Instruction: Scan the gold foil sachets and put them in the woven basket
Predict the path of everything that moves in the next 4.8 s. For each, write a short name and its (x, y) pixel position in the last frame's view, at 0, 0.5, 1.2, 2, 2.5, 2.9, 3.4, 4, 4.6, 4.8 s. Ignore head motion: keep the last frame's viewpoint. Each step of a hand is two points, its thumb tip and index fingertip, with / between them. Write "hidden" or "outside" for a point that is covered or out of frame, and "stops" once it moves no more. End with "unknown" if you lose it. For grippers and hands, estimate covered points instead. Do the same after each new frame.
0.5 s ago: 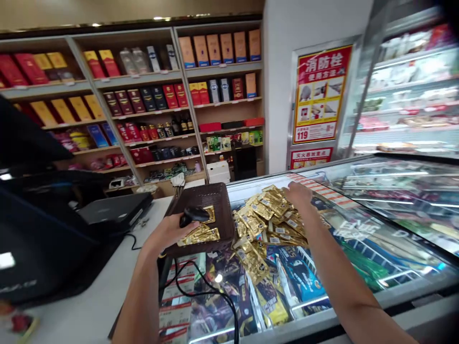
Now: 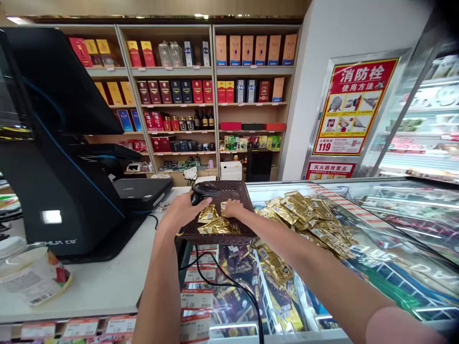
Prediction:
black handheld barcode scanner: (202, 194) (210, 190) (251, 196) (246, 195) (227, 196) (211, 197) (194, 195) (205, 192) (239, 192) (250, 197)
gold foil sachet: hidden (228, 202) (279, 195) (309, 182) hidden hidden hidden hidden hidden hidden
gold foil sachet: hidden hidden hidden hidden hidden hidden hidden (225, 207) (270, 190) (270, 195)
left hand: (212, 200)/(202, 206) (219, 196)/(210, 202) (261, 205)/(249, 212) (255, 204)/(241, 212) unknown

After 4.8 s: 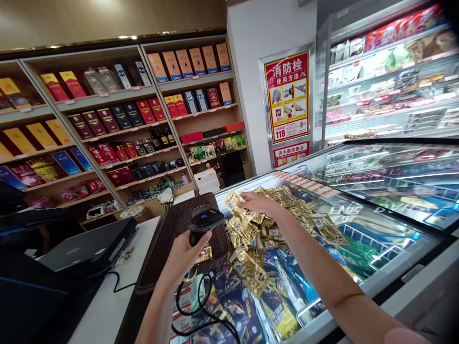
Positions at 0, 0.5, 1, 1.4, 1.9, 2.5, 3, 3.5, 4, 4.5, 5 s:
black handheld barcode scanner: (204, 225) (194, 223) (160, 236) (147, 235) (152, 232) (192, 220) (204, 221) (200, 222) (179, 232) (146, 243) (158, 236)
gold foil sachet: (232, 208) (237, 218) hidden hidden hidden hidden hidden hidden hidden hidden hidden
gold foil sachet: (204, 231) (204, 231) (204, 231) (196, 240) (199, 230) (237, 204) (239, 202) (241, 211) hidden hidden hidden
gold foil sachet: hidden hidden (203, 255) (203, 255) (203, 255) (203, 255) (203, 255) (203, 255) (203, 255) (205, 256) (225, 230)
left hand: (213, 234)/(205, 244) (205, 231)/(197, 242) (170, 241)/(161, 252) (156, 240)/(152, 249) (159, 239)/(156, 244) (202, 227)/(200, 233) (214, 228)/(209, 237) (210, 229)/(204, 238) (188, 240)/(180, 251) (156, 249)/(150, 261) (168, 243)/(164, 251)

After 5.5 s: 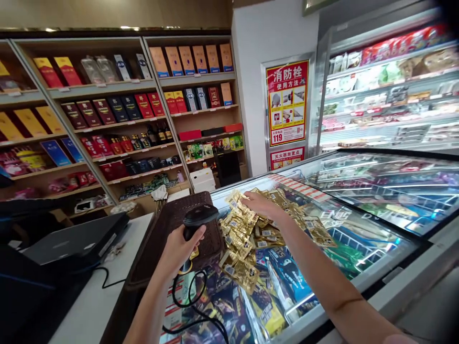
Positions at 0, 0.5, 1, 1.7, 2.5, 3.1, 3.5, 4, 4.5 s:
black handheld barcode scanner: (198, 218) (205, 221) (196, 218) (150, 235) (166, 227) (207, 220) (206, 220) (202, 218) (204, 221)
gold foil sachet: (182, 260) (182, 260) (182, 260) (182, 260) (213, 219) (240, 202) (242, 204) (236, 217) hidden
left hand: (206, 226)/(201, 236) (213, 230)/(205, 241) (206, 228)/(199, 237) (162, 240)/(155, 250) (175, 234)/(171, 242) (216, 229)/(210, 236) (214, 230)/(208, 238) (211, 227)/(206, 234) (214, 227)/(214, 227)
right hand: (240, 200)/(239, 201) (241, 201)/(240, 201) (240, 211)/(242, 208) (202, 236)/(203, 231) (209, 217)/(211, 218) (243, 197)/(243, 199) (243, 198)/(243, 200) (240, 215)/(240, 215) (228, 228)/(230, 224)

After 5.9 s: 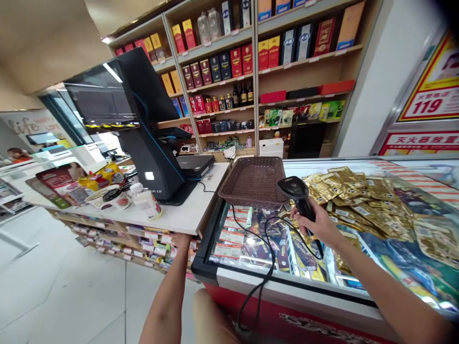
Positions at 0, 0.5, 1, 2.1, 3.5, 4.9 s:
black handheld barcode scanner: (298, 195) (298, 191) (298, 193) (294, 202) (295, 200) (333, 171)
black smartphone: hidden hidden (176, 240) (173, 271) (186, 248) hidden
right hand: (293, 214)/(297, 207) (294, 212)/(295, 203) (294, 215)/(295, 203) (291, 225)/(294, 214) (293, 225)/(296, 214) (324, 192)/(323, 184)

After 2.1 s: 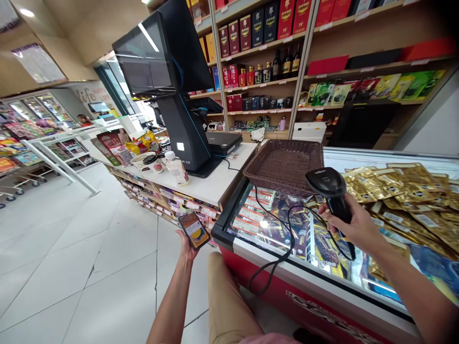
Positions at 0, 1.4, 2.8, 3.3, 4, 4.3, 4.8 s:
black handheld barcode scanner: (330, 190) (332, 188) (403, 159) outside outside outside outside
black smartphone: (194, 229) (205, 214) hidden hidden hidden hidden hidden
gold foil sachet: hidden hidden hidden (382, 175) (367, 173) (372, 174) (340, 135)
left hand: (177, 229)/(197, 221) (199, 207)/(206, 204) (268, 185)/(265, 175) (348, 171)/(344, 169) (353, 185)/(339, 166) (359, 164)/(352, 164) (312, 136)/(322, 134)
right hand: (321, 212)/(326, 203) (323, 213)/(329, 203) (381, 182)/(380, 174) outside/(448, 174) (451, 188)/(438, 192) (455, 189)/(440, 185) (442, 189)/(425, 201)

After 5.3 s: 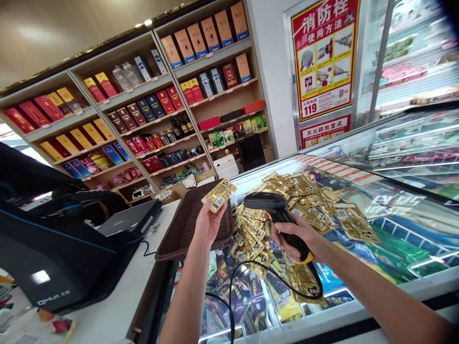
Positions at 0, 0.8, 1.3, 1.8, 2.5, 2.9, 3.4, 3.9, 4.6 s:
black handheld barcode scanner: (273, 209) (276, 210) (277, 209) (281, 207) (294, 197) (273, 212) (272, 215) (287, 197) (255, 176)
gold foil sachet: (219, 195) (219, 197) (203, 214) (191, 228) stops
gold foil sachet: hidden hidden hidden hidden (257, 212) (231, 202) (231, 201) (193, 229) (186, 236)
left hand: (209, 197)/(213, 192) (208, 198)/(212, 194) (183, 223)/(185, 218) (231, 205)/(230, 200) (245, 208)/(244, 210) (226, 198)/(226, 200) (218, 200)/(221, 202) (195, 212)/(190, 208) (244, 219)/(240, 213)
right hand: (273, 225)/(280, 243) (281, 225)/(289, 243) (282, 226)/(275, 232) (294, 218)/(277, 223) (299, 211)/(293, 218) (277, 228)/(286, 243) (274, 231)/(286, 249) (290, 210)/(277, 209) (253, 187)/(260, 193)

